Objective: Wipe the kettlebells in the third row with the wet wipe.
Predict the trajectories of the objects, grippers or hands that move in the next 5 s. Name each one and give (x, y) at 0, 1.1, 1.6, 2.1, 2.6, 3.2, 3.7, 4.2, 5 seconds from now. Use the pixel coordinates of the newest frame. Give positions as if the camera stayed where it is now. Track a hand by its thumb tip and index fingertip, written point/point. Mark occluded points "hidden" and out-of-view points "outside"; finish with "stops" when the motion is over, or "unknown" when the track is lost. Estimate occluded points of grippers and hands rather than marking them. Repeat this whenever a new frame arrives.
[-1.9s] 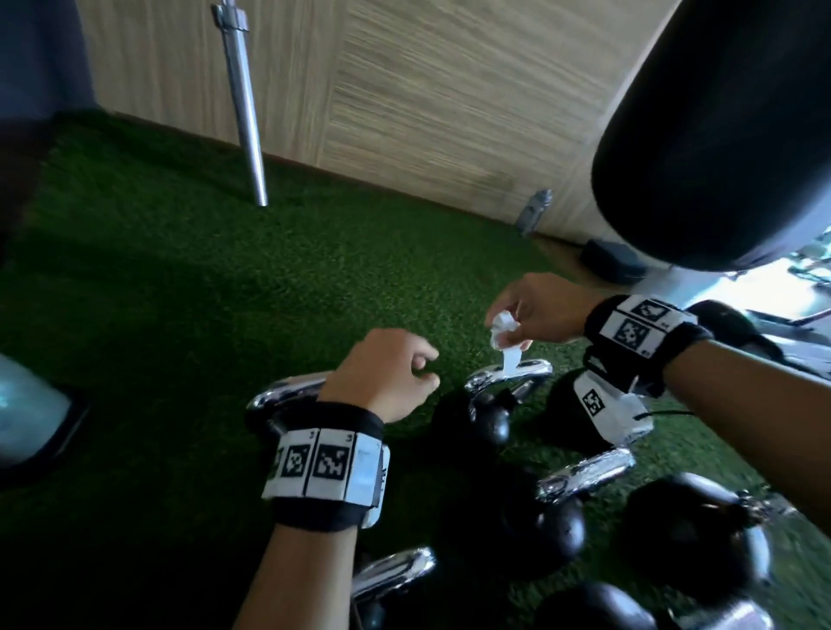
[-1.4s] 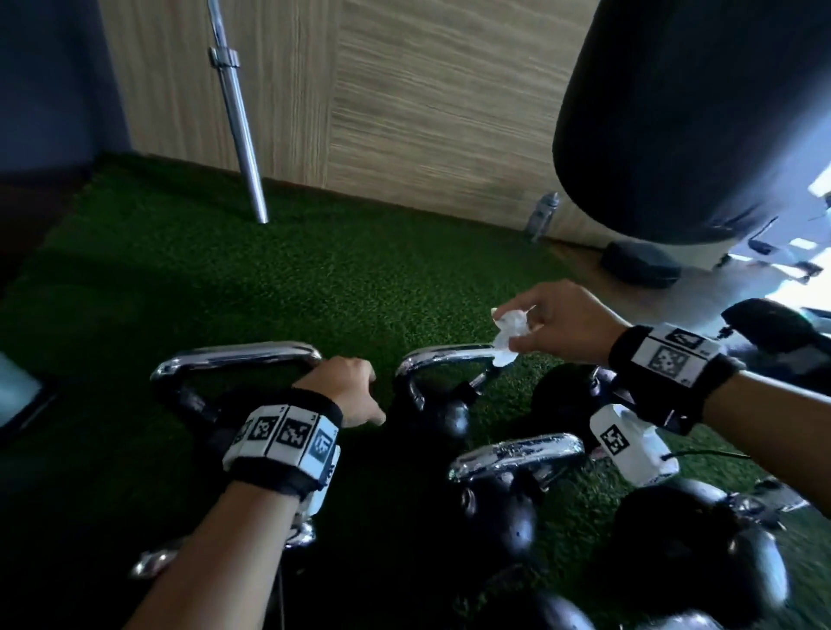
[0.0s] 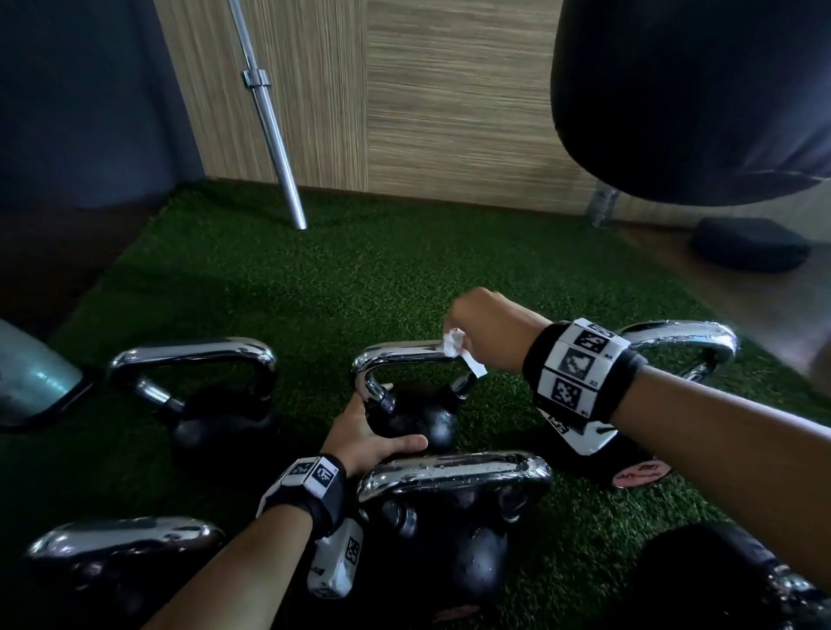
white wet wipe: (460, 349) (494, 383) (431, 279) (400, 309) (445, 343) (352, 361) (364, 414) (388, 371) (409, 340)
left hand: (423, 440)/(389, 387) (400, 459)/(390, 406) (377, 287)/(382, 290) (397, 295)/(408, 296) (439, 341)/(440, 322) (345, 350)/(339, 383) (371, 396)/(374, 424) (392, 357)/(381, 388) (410, 343)/(403, 365)
right hand: (475, 333)/(465, 343) (498, 382)/(496, 385) (435, 282)/(436, 260) (410, 325)/(409, 310) (459, 425)/(455, 399) (440, 416)/(451, 394) (443, 416)/(442, 387) (477, 429)/(476, 428) (435, 417)/(430, 394)

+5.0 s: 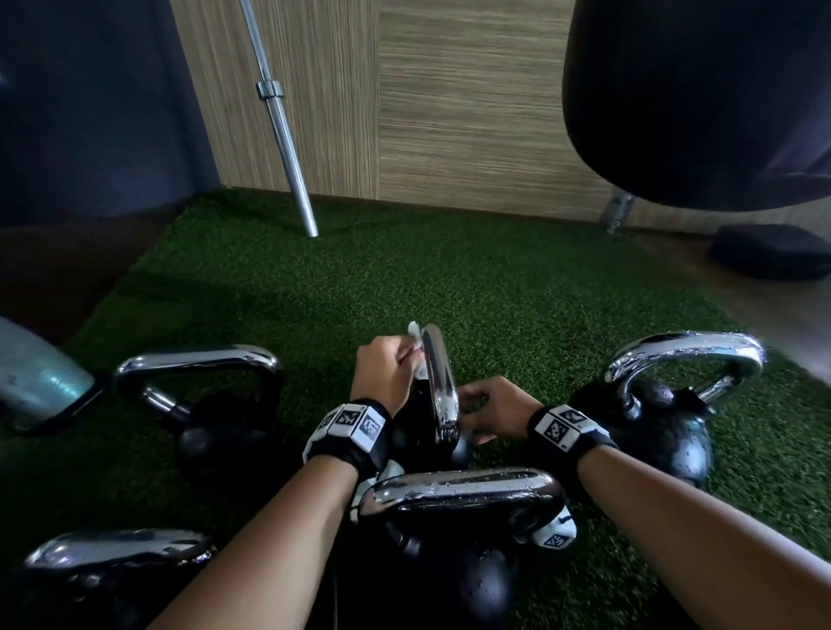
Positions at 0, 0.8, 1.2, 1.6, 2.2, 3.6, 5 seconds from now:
white wet wipe: (417, 349) (424, 368) (423, 431) (425, 448) (399, 392) (449, 361) (413, 338)
left hand: (417, 353)/(411, 375) (423, 371)/(419, 367) (415, 423)/(426, 426) (424, 448)/(426, 450) (406, 388)/(402, 388) (447, 469)/(432, 385) (433, 453)/(430, 405)
right hand: (443, 429)/(438, 405) (443, 431)/(435, 402) (447, 429)/(438, 407) (446, 434)/(436, 407) (448, 345)/(440, 327) (442, 378)/(444, 375) (428, 338)/(419, 335)

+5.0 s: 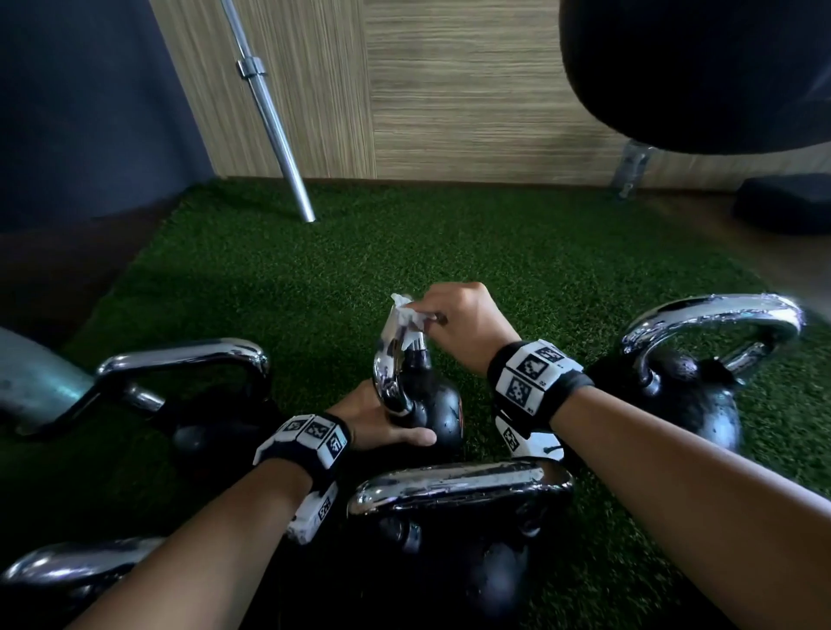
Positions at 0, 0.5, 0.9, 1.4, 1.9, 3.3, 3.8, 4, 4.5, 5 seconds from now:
white wet wipe: (408, 321) (396, 333) (395, 375) (411, 380) (418, 391) (444, 323) (445, 354) (450, 360) (452, 329) (487, 362)
small black kettlebell with chrome handle: (418, 388) (409, 392) (408, 393) (407, 394) (415, 397) (417, 397) (418, 402) (419, 402) (427, 414) (434, 423)
left hand: (436, 440)/(431, 390) (430, 434)/(428, 380) (431, 426)/(430, 370) (430, 435)/(435, 391) (440, 448)/(435, 402) (441, 454)/(434, 382) (439, 451)/(444, 372) (446, 444)/(442, 380) (455, 415)/(399, 399) (381, 380)/(387, 352)
right hand: (424, 319)/(413, 317) (395, 344)/(406, 335) (394, 386)/(408, 367) (408, 390)/(405, 392) (424, 394)/(412, 396) (437, 332)/(441, 336) (433, 358)/(437, 363) (443, 361)/(448, 357) (452, 324)/(424, 307) (489, 354)/(493, 346)

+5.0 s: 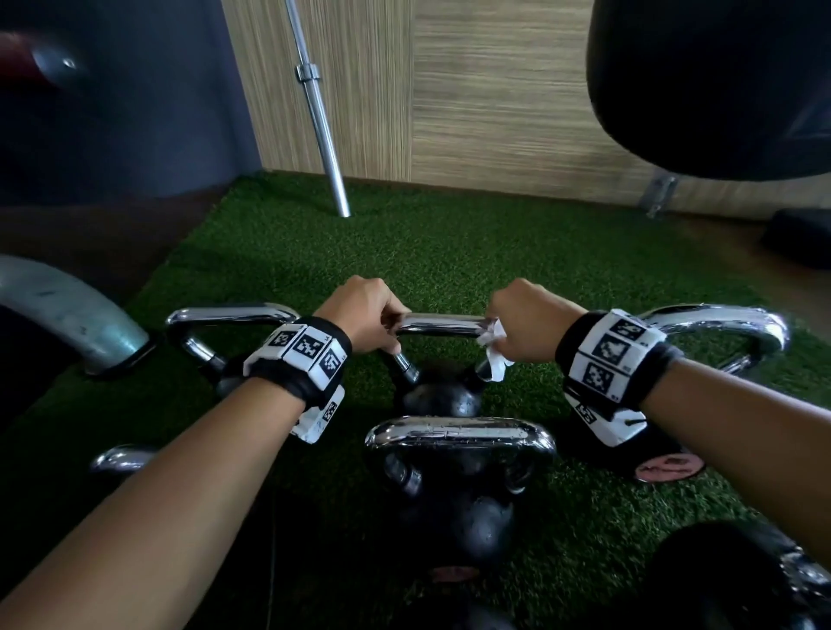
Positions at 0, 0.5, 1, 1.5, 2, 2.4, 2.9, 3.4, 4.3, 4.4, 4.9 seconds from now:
white wet wipe: (493, 347) (510, 330) (497, 405) (507, 434) (554, 439) (548, 465) (567, 402) (484, 379) (465, 417) (448, 416) (369, 420)
small black kettlebell with chrome handle: (440, 374) (441, 378) (436, 394) stops
left hand: (399, 351)/(406, 329) (369, 354)/(390, 312) (414, 554)/(394, 463) (448, 547)/(422, 443) (453, 555)/(424, 444) (455, 556)/(425, 442) (372, 504)/(398, 448) (473, 427)/(479, 357) (459, 420)/(465, 402) (445, 426)/(449, 404) (371, 427)/(372, 416)
right hand: (495, 340)/(500, 334) (496, 319)/(496, 307) (492, 407)/(493, 369) (501, 419)/(486, 409) (558, 425)/(547, 425) (553, 474)/(545, 465) (560, 399)/(564, 387) (505, 388)/(512, 359) (483, 508)/(496, 463) stops

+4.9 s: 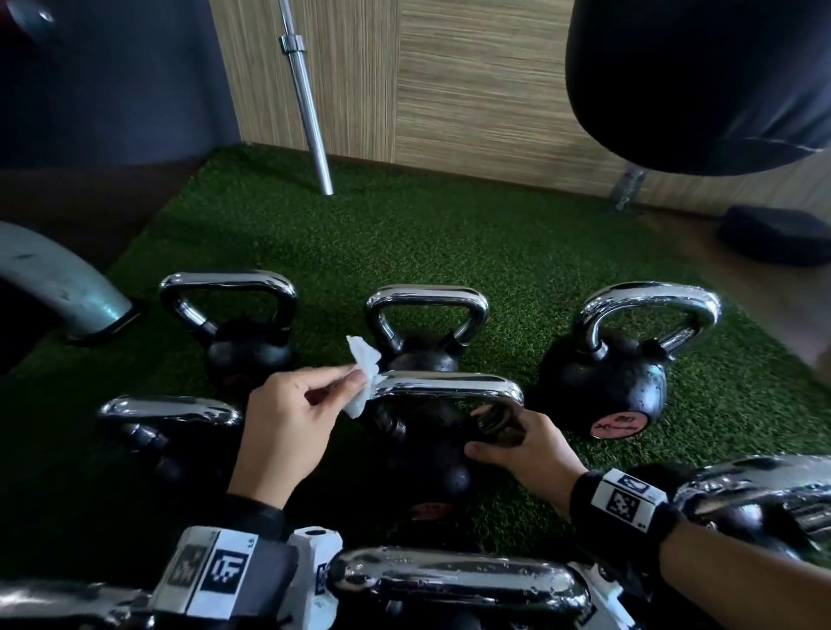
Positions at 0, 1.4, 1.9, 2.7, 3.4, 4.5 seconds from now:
white wet wipe: (361, 373) (421, 369) (421, 349) (425, 398) (422, 468) (442, 354)
medium black kettlebell with chrome handle: (430, 446) (433, 437) (434, 436) (435, 436) (437, 441) (452, 458)
left hand: (363, 378)/(364, 369) (426, 370)/(414, 394) (434, 355)/(424, 374) (427, 383)/(429, 386) (429, 480)/(423, 462) (451, 346)/(429, 341)
right hand: (461, 452)/(472, 414) (482, 467)/(457, 466) (441, 451)/(442, 403) (450, 456)/(450, 402) (446, 450)/(447, 402) (450, 373)/(449, 327)

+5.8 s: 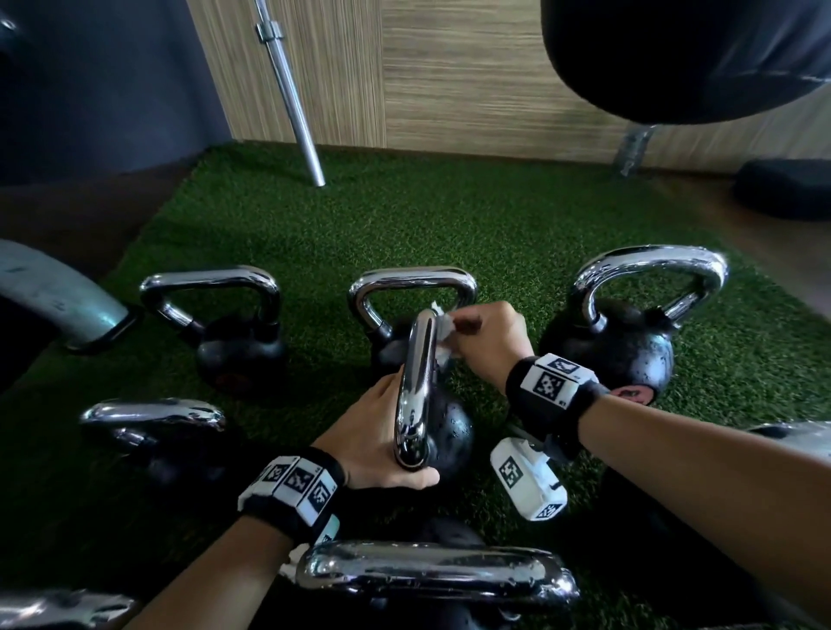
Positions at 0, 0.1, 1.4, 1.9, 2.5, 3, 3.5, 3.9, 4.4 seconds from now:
white wet wipe: (443, 331) (439, 321) (408, 435) (426, 427) (425, 401) (429, 357) (443, 341) (444, 347) (452, 353)
medium black kettlebell with chrome handle: (421, 416) (420, 412) (411, 402) (416, 407) (417, 410) (418, 410) (420, 414) (423, 415) (423, 420)
left hand: (438, 475)/(427, 369) (436, 473)/(426, 378) (429, 454)/(421, 402) (431, 465)/(422, 393) (428, 472)/(426, 370) (431, 472)/(421, 364) (427, 480)/(425, 373) (429, 485)/(421, 371) (404, 473)/(415, 381)
right hand: (441, 335)/(437, 326) (446, 320)/(439, 304) (412, 427)/(421, 417) (410, 416)/(400, 420) (423, 398)/(404, 392) (428, 376)/(416, 367) (435, 357)/(442, 346) (435, 358)/(446, 351) (454, 346)/(456, 338)

